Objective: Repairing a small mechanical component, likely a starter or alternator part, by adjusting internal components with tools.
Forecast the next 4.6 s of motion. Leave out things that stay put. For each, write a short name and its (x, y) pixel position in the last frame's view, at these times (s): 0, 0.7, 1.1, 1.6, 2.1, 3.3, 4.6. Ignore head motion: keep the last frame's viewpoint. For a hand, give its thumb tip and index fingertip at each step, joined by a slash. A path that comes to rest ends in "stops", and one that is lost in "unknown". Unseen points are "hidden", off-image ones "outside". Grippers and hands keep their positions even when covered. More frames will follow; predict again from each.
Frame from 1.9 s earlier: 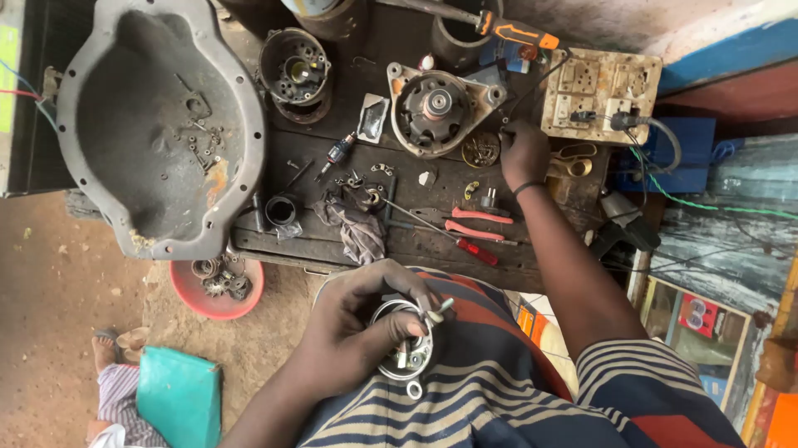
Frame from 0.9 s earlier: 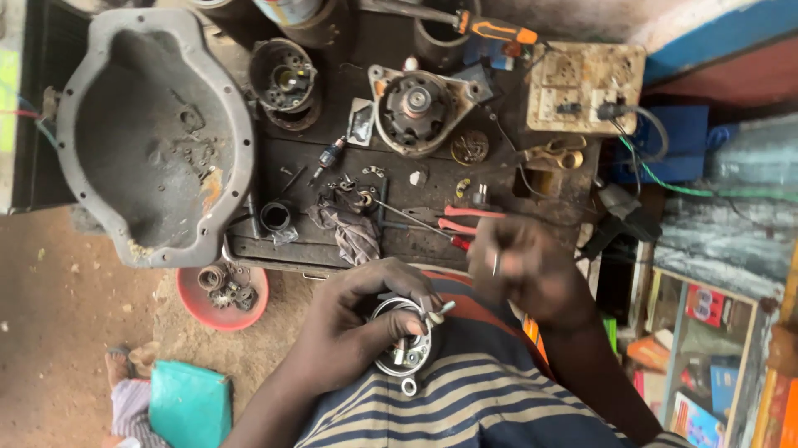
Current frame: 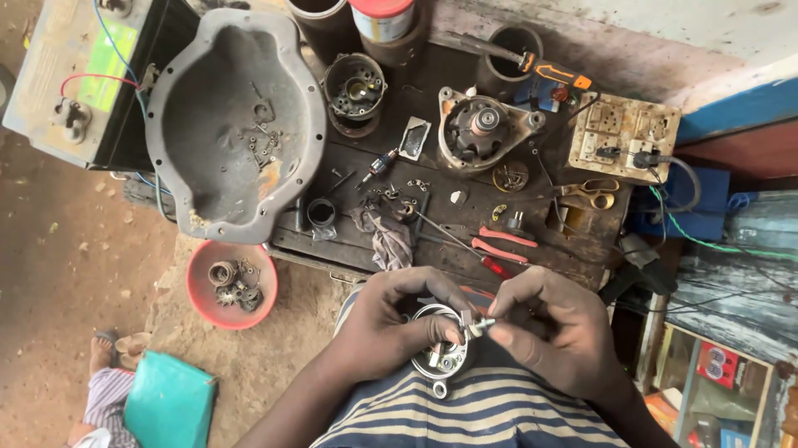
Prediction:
round metal starter end cap: (438, 342) (445, 335) (451, 334) (452, 333) (454, 336) (460, 345) (455, 340)
small metal nut: (489, 324) hidden hidden (535, 290) (512, 311) (516, 322) (504, 316)
left hand: (464, 338)/(465, 316) (468, 329)/(469, 307) (474, 329)/(477, 305) (476, 329)/(480, 305) (479, 329)/(478, 309) (488, 338)/(487, 311) (481, 329)/(474, 315)
right hand: (499, 334)/(503, 311) (541, 275)/(527, 268) (541, 288)/(537, 286) (536, 290)/(532, 274) (514, 315)/(515, 301) (582, 331)/(529, 320) (541, 323)/(527, 329)

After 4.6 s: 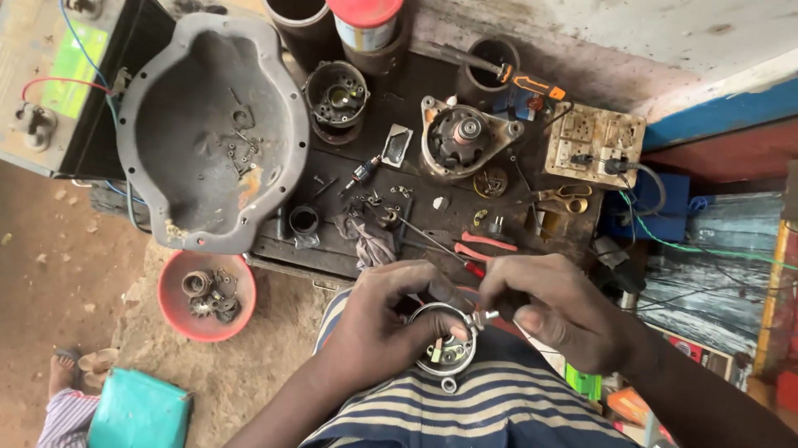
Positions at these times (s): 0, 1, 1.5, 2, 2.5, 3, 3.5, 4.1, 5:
round metal starter end cap: (443, 340) (449, 344) (391, 332) (370, 348) (415, 401) (410, 443) (356, 396) (302, 368) (225, 434)
left hand: (467, 328)/(460, 314) (470, 335)/(472, 314) (411, 332)/(418, 308) (393, 343)/(399, 324) (434, 394)/(423, 367) (428, 435)/(419, 416) (370, 389)/(372, 364) (314, 357)/(322, 337) (235, 421)/(238, 400)
right hand: (525, 319)/(511, 326) (490, 338)/(496, 323) (444, 334)/(452, 319) (426, 349)/(436, 328) (455, 375)/(465, 375) (453, 421)/(444, 410) (390, 369)/(394, 371) (375, 277)/(370, 281) (369, 280)/(373, 281)

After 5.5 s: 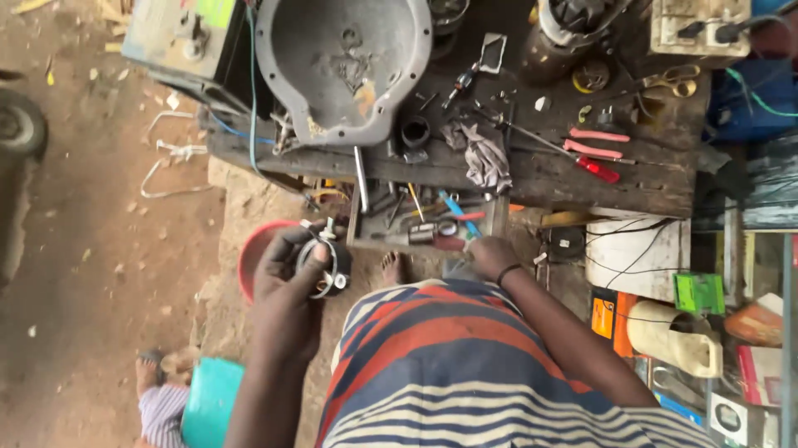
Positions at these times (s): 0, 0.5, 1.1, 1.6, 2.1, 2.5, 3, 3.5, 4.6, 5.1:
round metal starter end cap: (320, 266) (294, 262) (271, 305) (269, 323) (313, 306) (339, 292) (355, 284) (347, 288) (365, 280) (396, 245)
wooden tool drawer: (426, 218) (421, 235) (416, 231) stops
left hand: (323, 251)/(318, 229) (293, 244)/(288, 226) (265, 290)/(262, 275) (266, 307)/(264, 294) (315, 291)/(314, 277) (342, 278)/(342, 264) (357, 269)/(358, 257) (349, 274)/(350, 260) (367, 265)/(367, 253) (395, 230)/(391, 217)
right hand: (471, 259)/(472, 258) (463, 289)/(472, 284) (405, 252)/(407, 237) (414, 268)/(412, 238) (457, 238)/(469, 238) (472, 275)/(471, 273) (478, 256)/(476, 250) (478, 233)/(481, 232) (477, 245)/(486, 229) (498, 180)/(509, 178)

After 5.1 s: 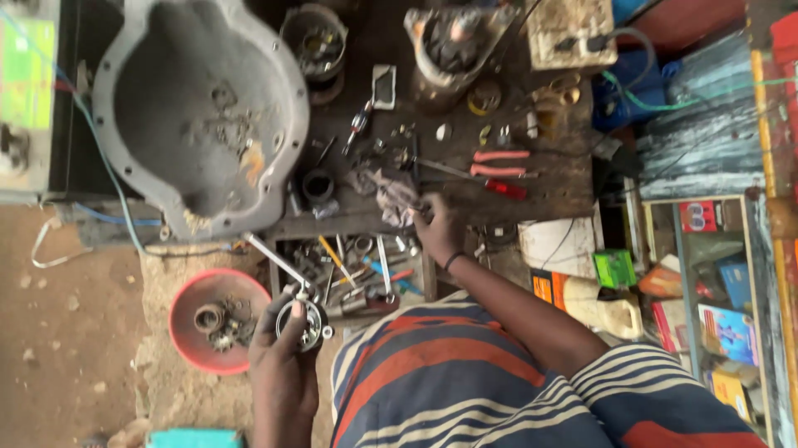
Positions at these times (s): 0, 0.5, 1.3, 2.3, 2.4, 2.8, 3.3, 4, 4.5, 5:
round metal starter end cap: (301, 325) (339, 320) (351, 316) (419, 305) (420, 307) (440, 279) (407, 331) (410, 370) (412, 379) (407, 358)
pink-handled pliers: (486, 163) (486, 163) (474, 172) (475, 150) (479, 145) (477, 205) (555, 246) (570, 274) (574, 298) (553, 292)
left hand: (295, 310)/(291, 293) (324, 306)/(321, 287) (330, 303)/(347, 289) (389, 294)/(398, 270) (390, 285)/(402, 269) (478, 268)/(444, 228) (436, 312)/(429, 284) (454, 356)/(436, 338) (454, 372)/(442, 344) (435, 335)/(428, 325)
right hand: (410, 210)/(422, 205) (452, 172)/(445, 162) (471, 178)/(478, 169) (469, 149)/(474, 145) (474, 136)/(473, 147) (483, 219)/(478, 212) (564, 276)/(572, 249) (612, 307)/(594, 280) (627, 308)/(586, 273) (601, 309)/(577, 286)

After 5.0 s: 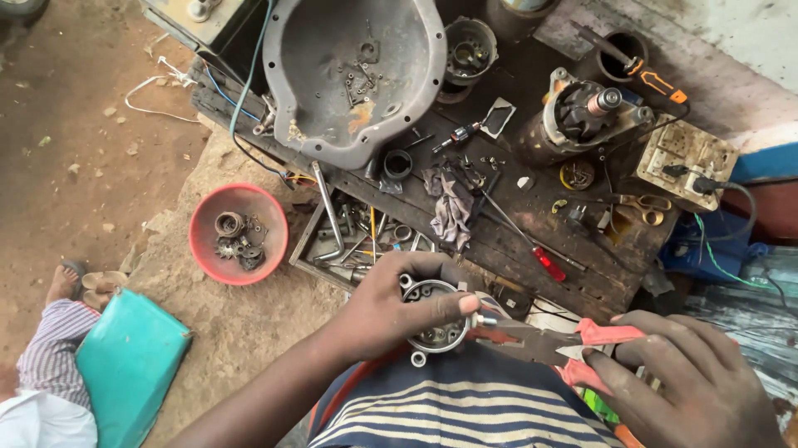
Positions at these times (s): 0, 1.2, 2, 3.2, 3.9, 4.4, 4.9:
round metal starter end cap: (435, 316) (437, 345) (436, 309) (481, 263) (441, 248) (400, 228) (406, 221)
pink-handled pliers: (574, 350) (571, 355) (549, 334) (548, 242) stops
left hand: (473, 308)/(463, 304) (416, 268)/(482, 295) (456, 273)/(448, 288) (456, 255)/(472, 230) (456, 227)/(441, 217) (421, 217)/(405, 197) (419, 203)/(418, 190)
right hand: (608, 390)/(598, 357) (567, 371)/(591, 305) (548, 353)/(554, 308) (563, 206)/(557, 199) outside unknown

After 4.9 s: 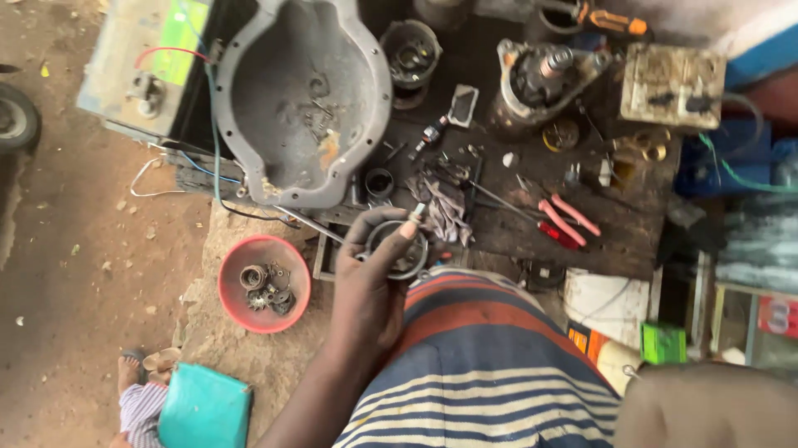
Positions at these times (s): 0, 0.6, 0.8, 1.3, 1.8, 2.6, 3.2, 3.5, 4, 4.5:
round metal starter end cap: (398, 250) (477, 291) (479, 291) (481, 288) (485, 286) (475, 271) (471, 268) (461, 277) (482, 258) (478, 255)
small curved brass piece: hidden (456, 307) (468, 292) (484, 283) (490, 279) (506, 248) hidden hidden hidden hidden
left hand: (405, 229)/(401, 216) (445, 254)/(486, 241) (452, 255)/(490, 246) (460, 253)/(497, 247) (464, 253)/(497, 249) (453, 239)/(486, 238) (444, 247)/(470, 237) (430, 261)/(451, 243) (455, 236)/(474, 227) (451, 238)/(470, 225)

